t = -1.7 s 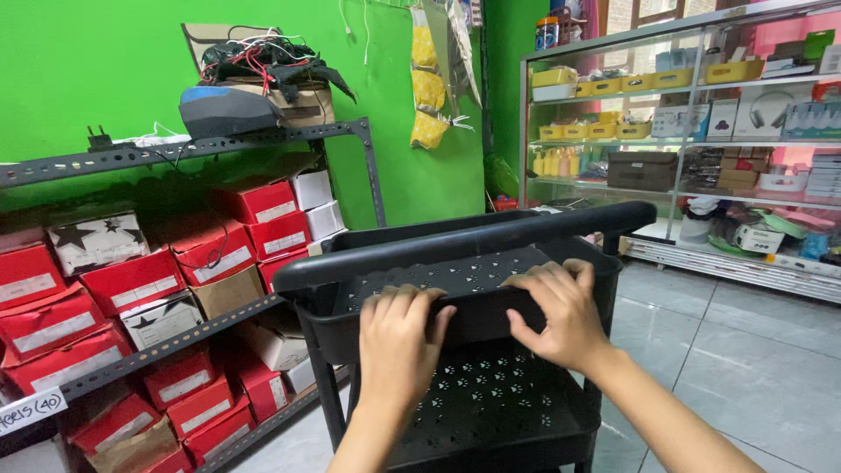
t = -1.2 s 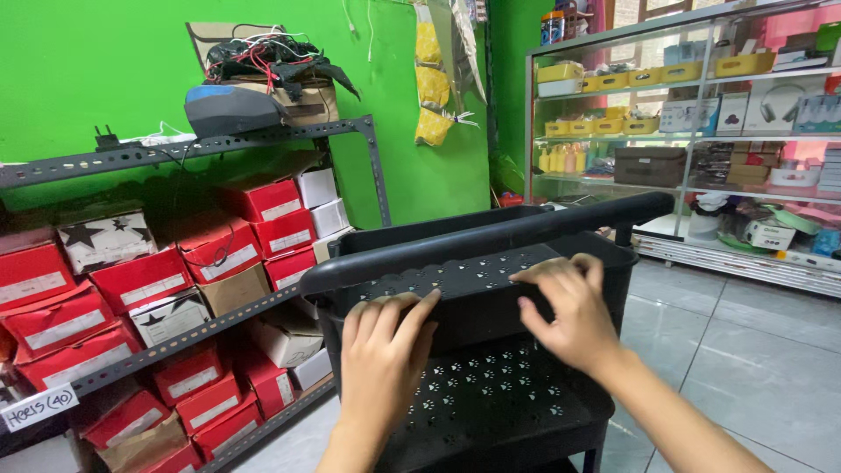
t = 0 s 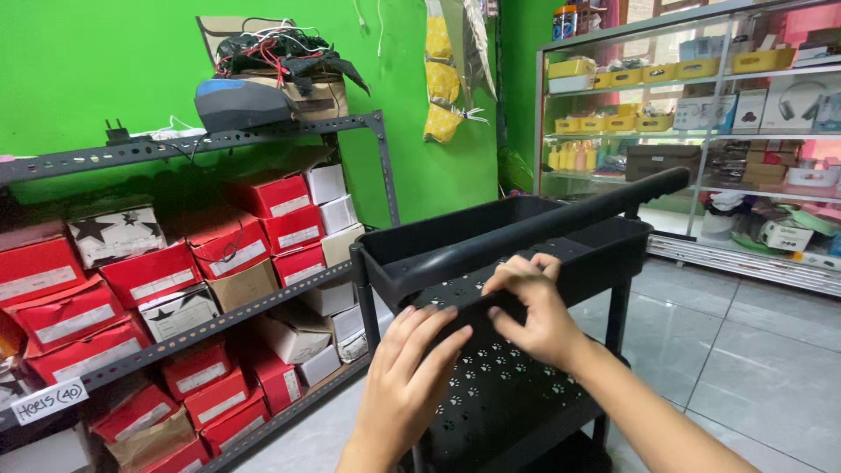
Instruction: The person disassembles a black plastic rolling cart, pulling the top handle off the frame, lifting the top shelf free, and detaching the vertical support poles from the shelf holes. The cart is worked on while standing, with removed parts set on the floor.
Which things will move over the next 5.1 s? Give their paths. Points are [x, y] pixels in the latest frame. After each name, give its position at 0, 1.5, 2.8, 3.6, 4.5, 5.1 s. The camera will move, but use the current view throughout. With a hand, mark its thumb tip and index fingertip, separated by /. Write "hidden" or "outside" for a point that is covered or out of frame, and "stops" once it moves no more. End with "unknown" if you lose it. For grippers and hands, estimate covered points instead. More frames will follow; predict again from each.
black plastic three-tier cart: [506, 348] [502, 343] [488, 349] [457, 342] stops
black cart handle bar: [559, 221] [564, 215] [588, 212] [567, 202] [530, 195] [588, 198]
left hand: [450, 357]/[461, 329] [466, 319]/[434, 284] [516, 315]/[469, 291] [533, 293]/[483, 284] [539, 311]/[506, 283] [539, 312]/[504, 278]
right hand: [490, 315]/[490, 297] [452, 276]/[456, 275] [520, 275]/[502, 277] [546, 265]/[574, 282] [498, 275]/[524, 273] [499, 265]/[530, 275]

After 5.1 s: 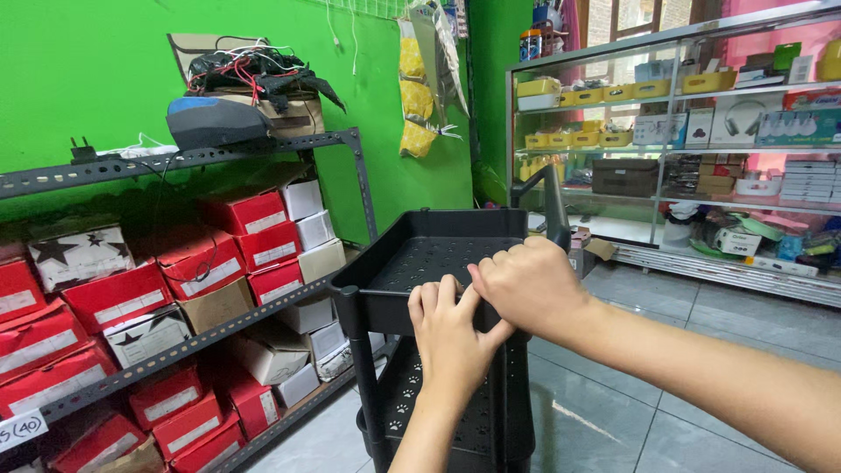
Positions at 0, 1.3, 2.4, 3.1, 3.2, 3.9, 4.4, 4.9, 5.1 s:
black plastic three-tier cart: [440, 348] [437, 345] [439, 347] [441, 346] [438, 349] [468, 365] stops
black cart handle bar: [555, 210] [532, 201] [482, 196] [530, 146] [536, 120] [394, 186] [153, 462] outside outside
left hand: [515, 318]/[481, 287] [510, 317]/[476, 290] [514, 315]/[478, 292] [515, 315]/[478, 295] [515, 312]/[478, 293] [351, 378]/[332, 343] outside outside outside
right hand: [476, 275]/[505, 283] [472, 279]/[503, 281] [479, 279]/[503, 275] [497, 222]/[522, 225] [514, 200]/[535, 202] [417, 360]/[406, 322] outside outside outside

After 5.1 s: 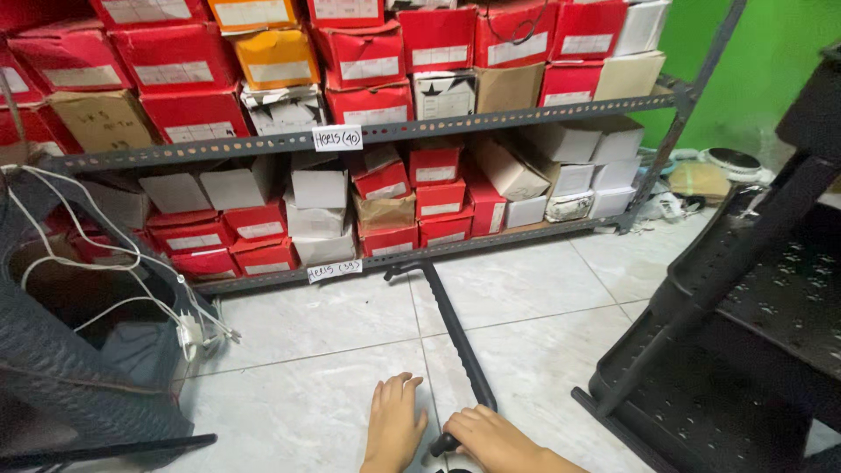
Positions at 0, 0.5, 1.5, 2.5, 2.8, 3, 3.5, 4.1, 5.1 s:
black plastic three-tier cart: [749, 309] [749, 309] [749, 309] [749, 309] [749, 309] [749, 309] [770, 283] [788, 293] [788, 297]
black cart handle bar: [456, 335] [447, 327] [489, 317] stops
left hand: [423, 413]/[418, 378] [423, 415]/[419, 383] [447, 397]/[441, 358] outside outside outside outside outside outside
right hand: [461, 454]/[452, 440] [450, 464]/[439, 444] [470, 400]/[471, 356] outside outside outside outside outside outside

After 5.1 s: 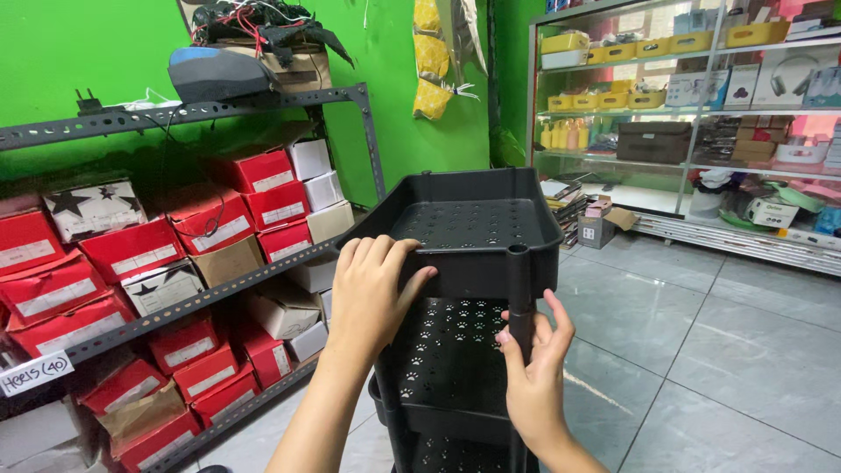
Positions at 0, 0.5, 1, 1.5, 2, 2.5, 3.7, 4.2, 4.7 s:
black plastic three-tier cart: [457, 326] [482, 325] [489, 322] [501, 323] [491, 326] [502, 327] [505, 326] [508, 325] [494, 324]
left hand: [431, 271]/[413, 244] [469, 273]/[455, 245] [401, 263]/[397, 239] [431, 273]/[416, 256] [479, 286]/[449, 269] [452, 296]/[435, 259] [452, 273]/[435, 246] [459, 290]/[431, 258] [509, 294]/[471, 267]
right hand: [504, 336]/[541, 295] [545, 329]/[581, 286] [447, 307]/[432, 251] [486, 301]/[463, 257] [506, 306]/[499, 256] [497, 325]/[497, 307] [504, 293]/[466, 329] [469, 339]/[520, 305] [522, 337]/[549, 283]

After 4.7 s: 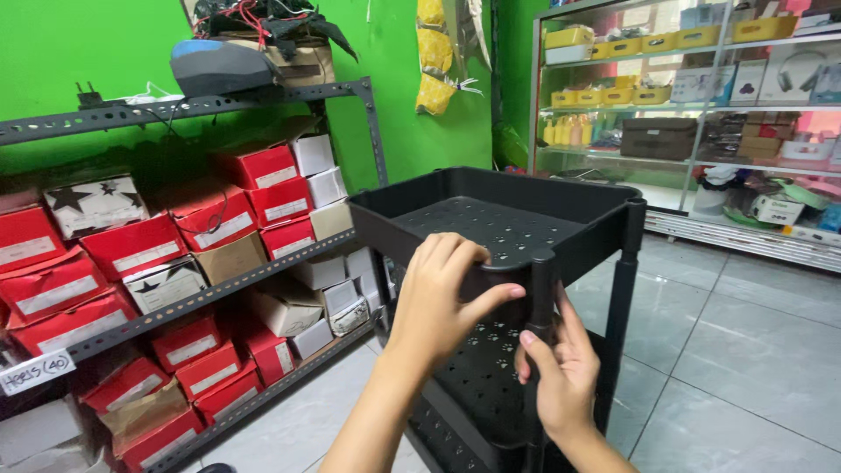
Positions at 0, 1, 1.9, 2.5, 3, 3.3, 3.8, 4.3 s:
black plastic three-tier cart: [497, 322] [474, 324] [473, 327] [478, 327] [473, 330] [478, 330] stops
left hand: [518, 294]/[479, 267] [477, 259]/[451, 241] [432, 255]/[412, 239] [445, 263]/[429, 245] [445, 276]/[456, 242] [437, 277]/[446, 244] [362, 294]/[358, 268] [402, 297]/[382, 276]
right hand: [528, 337]/[555, 282] [561, 331]/[570, 300] [483, 332]/[477, 286] [507, 319]/[501, 272] [533, 306]/[523, 261] [523, 301]/[525, 256] [397, 306]/[408, 243] [438, 301]/[442, 255]

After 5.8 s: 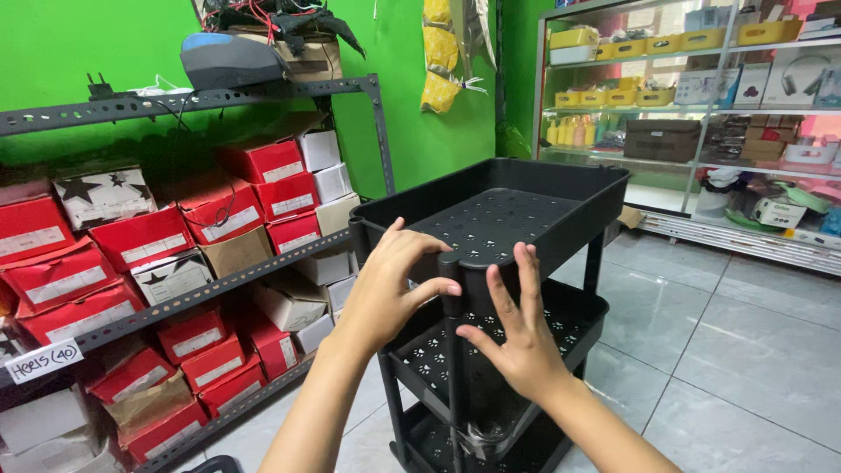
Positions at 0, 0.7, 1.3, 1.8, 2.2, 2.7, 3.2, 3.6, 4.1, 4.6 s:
black plastic three-tier cart: [489, 315] [481, 319] [481, 317] [474, 317] [476, 319] [486, 323] [489, 322] [492, 322] [503, 323] [507, 320]
left hand: [459, 290]/[443, 251] [523, 292]/[490, 255] [513, 289]/[500, 247] [508, 276]/[491, 240] [533, 280]/[505, 244] [580, 275]/[540, 246] [486, 274]/[478, 240] [429, 258]/[420, 245] [448, 270]/[452, 249] [500, 272]/[500, 244]
right hand: [462, 333]/[491, 269] [527, 328]/[567, 280] [532, 296]/[493, 310] [531, 285]/[489, 323] [552, 285]/[508, 328] [586, 278]/[541, 321] [567, 319]/[608, 297] [477, 342]/[515, 281] [501, 334]/[536, 272] [546, 316]/[563, 259]

